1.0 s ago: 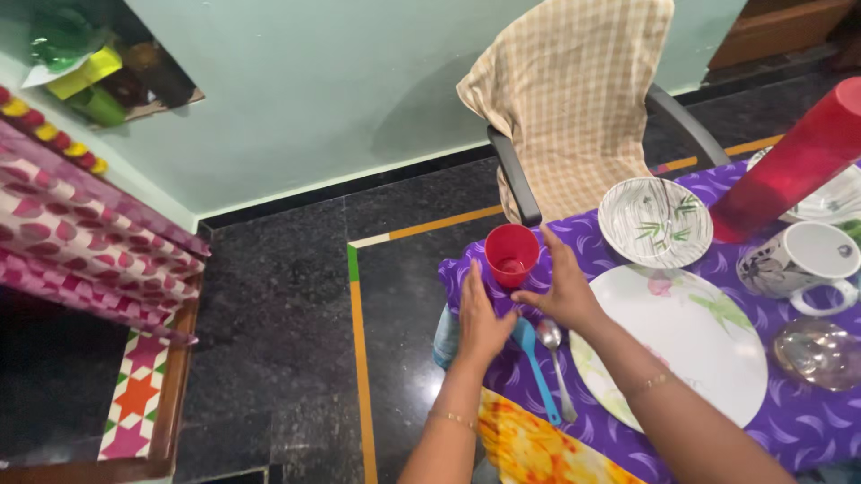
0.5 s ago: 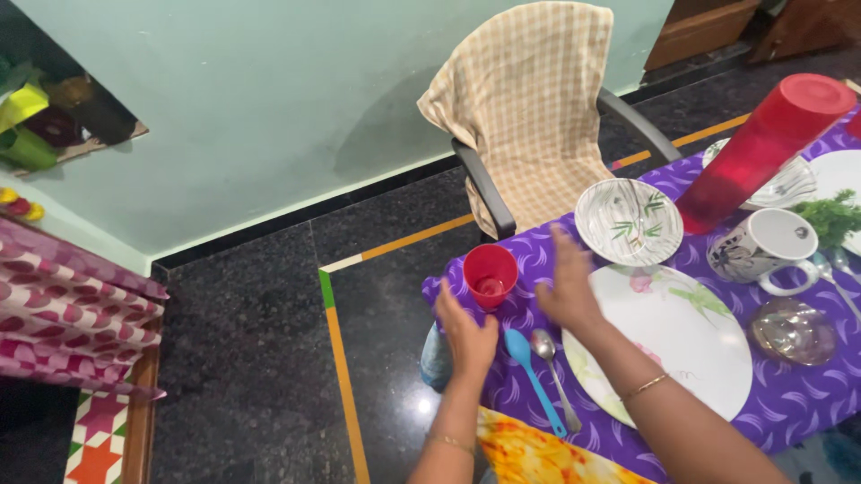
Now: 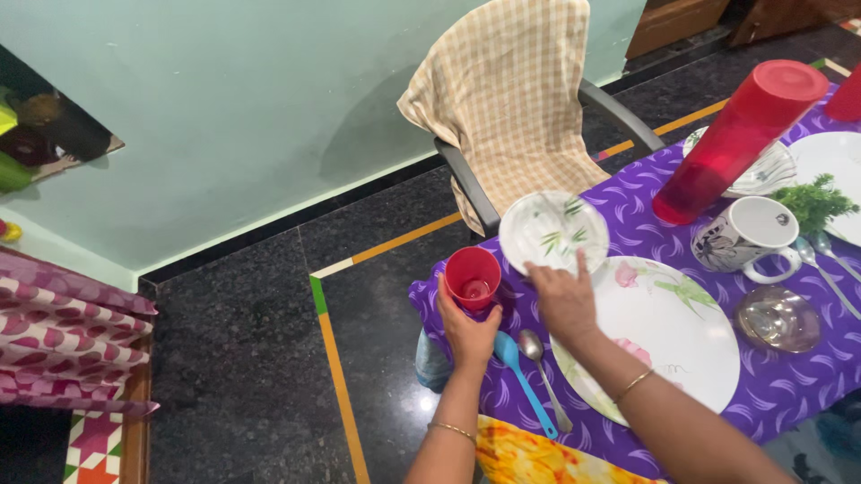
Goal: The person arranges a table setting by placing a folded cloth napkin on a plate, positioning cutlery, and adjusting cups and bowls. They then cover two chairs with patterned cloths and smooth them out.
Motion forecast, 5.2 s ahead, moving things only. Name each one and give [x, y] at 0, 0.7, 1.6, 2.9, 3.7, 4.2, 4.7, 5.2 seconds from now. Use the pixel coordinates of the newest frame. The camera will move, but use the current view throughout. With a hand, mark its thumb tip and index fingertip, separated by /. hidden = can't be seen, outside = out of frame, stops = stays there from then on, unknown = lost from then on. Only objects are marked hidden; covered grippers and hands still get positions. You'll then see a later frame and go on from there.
white bowl with green leaf pattern: [553, 235] [552, 256] stops
tall red bottle: [737, 142] [737, 142] [753, 157] [720, 172] stops
red plastic cup: [472, 280] [483, 294] stops
left hand: [500, 306]/[438, 273] [596, 345]/[581, 307] [799, 177]/[726, 116] [843, 198]/[840, 182] outside outside outside outside
right hand: [546, 283]/[531, 263] [647, 309]/[668, 272] [825, 207]/outside [780, 190]/[788, 196] outside outside outside outside

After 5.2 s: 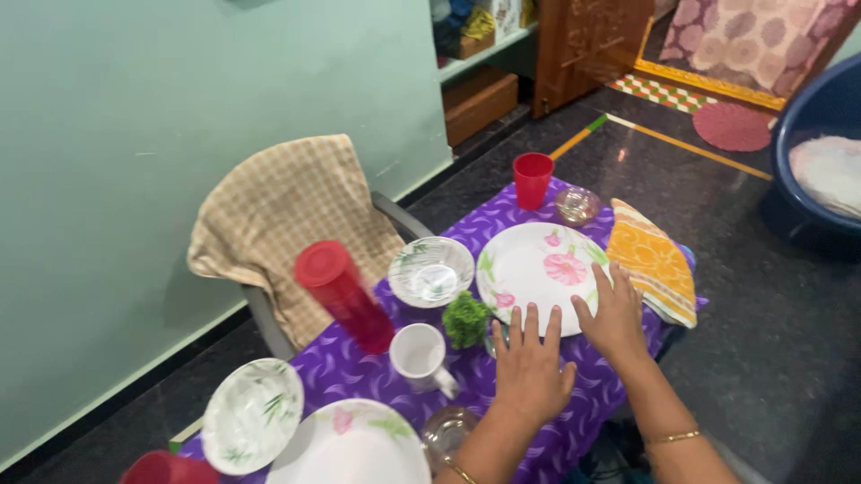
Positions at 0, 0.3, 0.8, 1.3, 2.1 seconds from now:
left hand: [574, 369]/[553, 308] [542, 447]/[517, 373] outside outside outside
right hand: [574, 301]/[597, 266] [546, 358]/[572, 307] outside outside outside

